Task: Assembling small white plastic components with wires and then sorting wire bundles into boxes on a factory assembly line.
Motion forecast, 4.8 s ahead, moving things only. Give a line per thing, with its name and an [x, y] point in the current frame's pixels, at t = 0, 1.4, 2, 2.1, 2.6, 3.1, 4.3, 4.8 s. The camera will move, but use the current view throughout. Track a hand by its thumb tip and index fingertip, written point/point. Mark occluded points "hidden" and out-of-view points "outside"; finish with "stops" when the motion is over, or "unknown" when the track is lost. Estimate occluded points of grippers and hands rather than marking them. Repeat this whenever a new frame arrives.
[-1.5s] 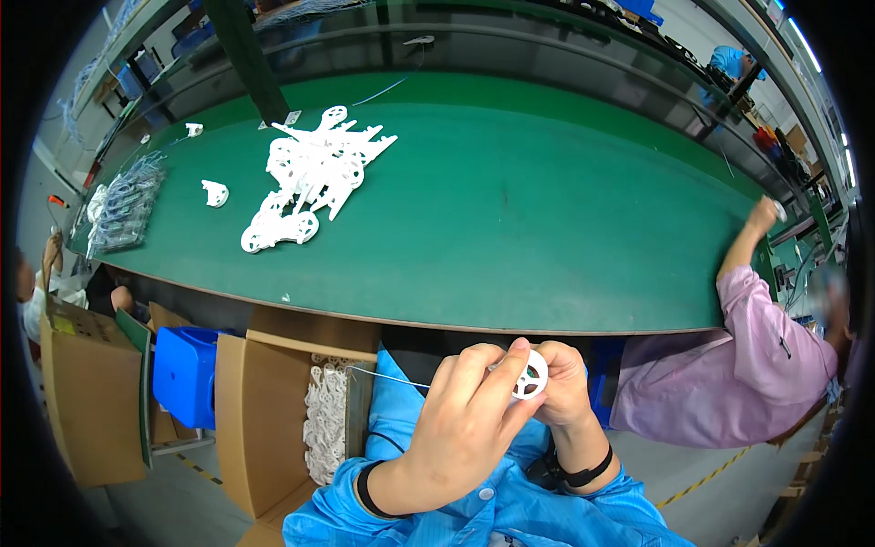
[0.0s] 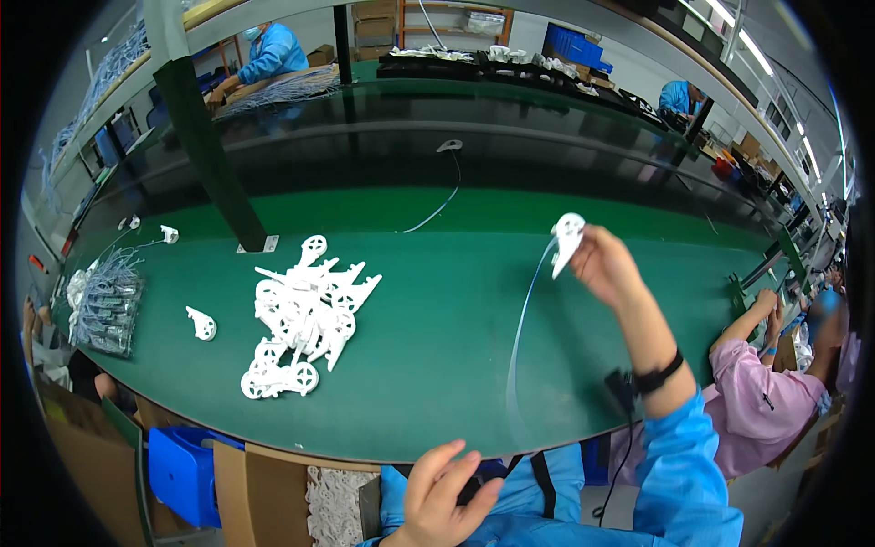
white plastic wheel part with wire: [566, 239] [635, 243] [635, 243] [635, 243] [635, 243] [635, 243] hidden hidden
open cardboard box of white parts: [301, 499] [301, 499] [318, 535] [319, 537] [318, 535] [302, 531] [307, 528] [320, 515]
left hand: [491, 474]/[471, 451] [300, 483]/[307, 476] [385, 489]/[389, 485] [387, 508]/[392, 501] outside outside [306, 543]/[290, 534] [244, 512]/[235, 507]
right hand: [591, 232]/[577, 233] [374, 394]/[362, 370] [402, 410]/[391, 385] [403, 410]/[392, 384] [407, 413]/[395, 389] [405, 414]/[394, 392] [408, 418]/[395, 398] [421, 418]/[406, 400]

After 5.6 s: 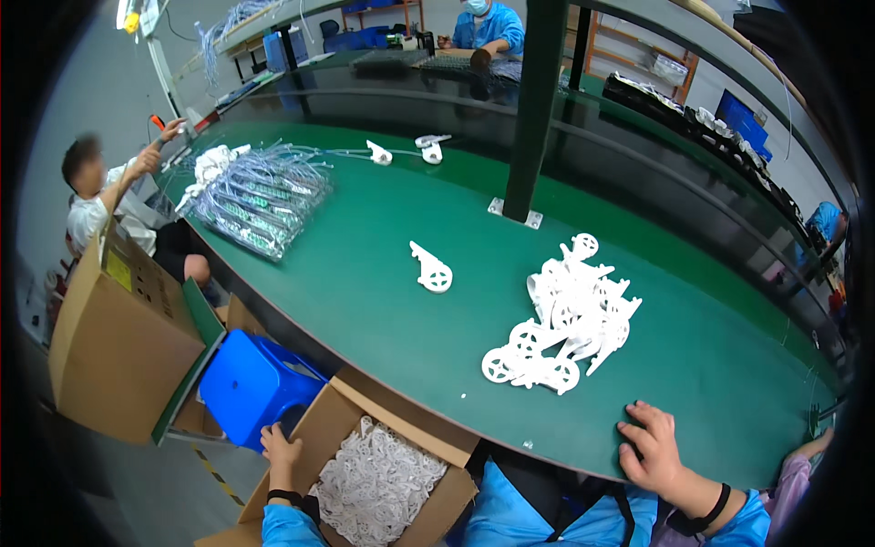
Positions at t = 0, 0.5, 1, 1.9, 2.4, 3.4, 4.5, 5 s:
white plastic wheel part with wire: [379, 153] [379, 153] [379, 153] [438, 105] [273, 56] stops
open cardboard box of white parts: [366, 472] [337, 515] stops
left hand: [293, 442]/[277, 426] [240, 341]/[235, 336] [341, 278]/[340, 274] [356, 284]/[349, 274] [359, 280]/[350, 272] [371, 282]/[359, 277] [369, 279]/[356, 273] [339, 288]/[363, 284]
right hand: [627, 450]/[626, 429] [621, 461]/[618, 441] [460, 257]/[461, 245] [457, 131]/[469, 122] [278, 164]/[286, 154] [231, 211]/[244, 202] [213, 212]/[222, 205] [200, 227]/[206, 215]

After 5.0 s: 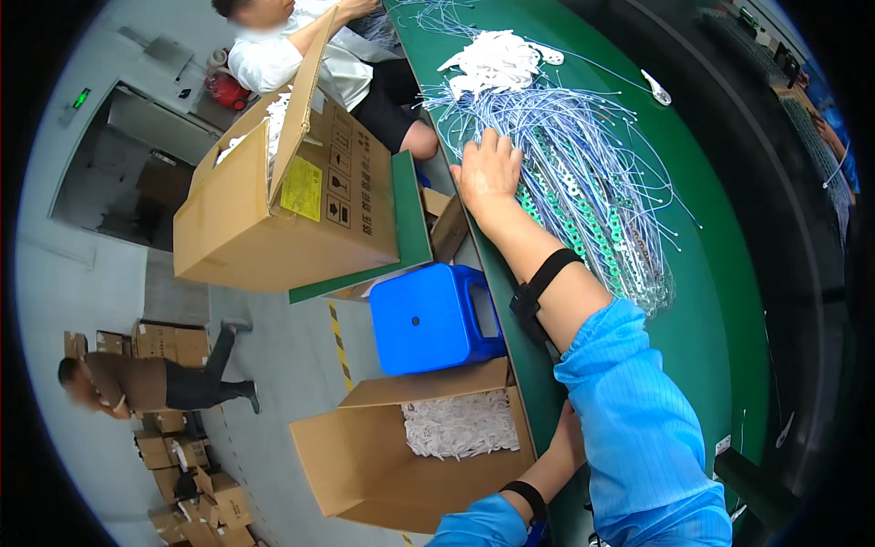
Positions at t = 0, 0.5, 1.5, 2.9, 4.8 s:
bundle of blue wires with green boards: hidden [502, 218] [521, 221] [515, 428] [413, 509]
left hand: [587, 398]/[606, 387] [614, 424]/[609, 411] [621, 416]/[616, 410] [481, 402]/[559, 387] [394, 479]/[409, 487]
right hand: [458, 168]/[473, 154] [470, 147]/[482, 153] [496, 169]/[513, 166] [502, 460]/[528, 451] [574, 159]/[583, 164]

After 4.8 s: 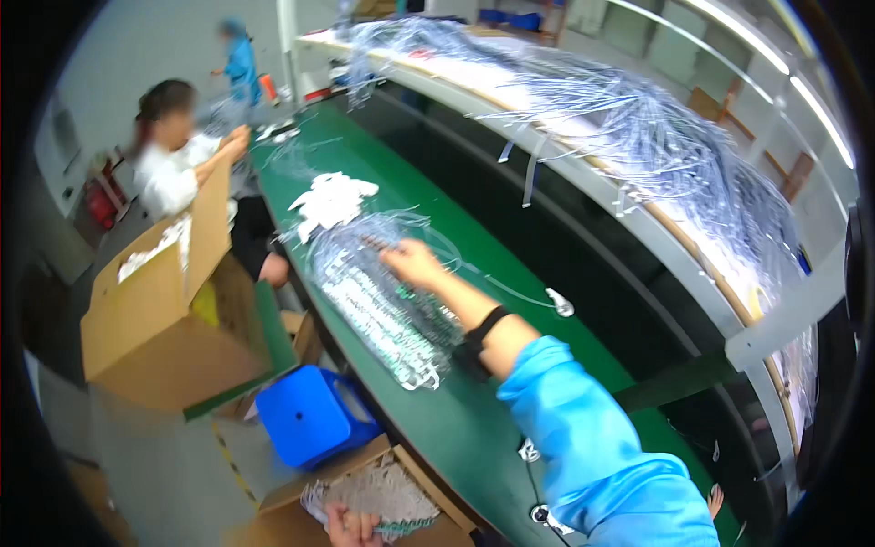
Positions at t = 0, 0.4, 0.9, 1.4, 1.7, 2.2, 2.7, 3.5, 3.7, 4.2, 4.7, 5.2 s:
clear plastic tray: [396, 317] [396, 317] [396, 317] [396, 317] [396, 317] [396, 317] [396, 317] [426, 337] [440, 365] [434, 375] stops
bundle of blue wires with green boards: [358, 521] [391, 495] [412, 483] [382, 520] [392, 520] [394, 510] [407, 483] [359, 509] [368, 509] [376, 511] [383, 508] [387, 514]
bundle of blue wires with green boards: [403, 267] [469, 242] [420, 475] [382, 520] [392, 520] [394, 510] [407, 483] [359, 509] [368, 509] [376, 511] [383, 508] [387, 514]
bundle of blue wires with green boards: hidden hidden hidden [422, 289] [418, 288] [442, 263] [388, 458] [359, 509] [368, 509] [376, 511] [383, 507] [387, 514]
left hand: [332, 500]/[346, 500] [362, 467]/[382, 473] [380, 466]/[418, 448] [333, 506]/[364, 518] [350, 505]/[379, 517] [358, 490]/[383, 505] [371, 475]/[401, 445] [317, 500]/[342, 523] [329, 495]/[350, 520] [345, 492]/[362, 519] [353, 490]/[370, 516] [360, 496]/[375, 522]
right hand: [394, 252]/[402, 255] [439, 226]/[455, 239] [447, 492]/[445, 472] [393, 295]/[406, 278] [389, 290]/[403, 276] [424, 228]/[429, 239] [407, 457]/[408, 447] [464, 377]/[465, 382] [490, 408]/[490, 412] [479, 344]/[490, 343] [474, 286]/[470, 291] [414, 263]/[429, 264]

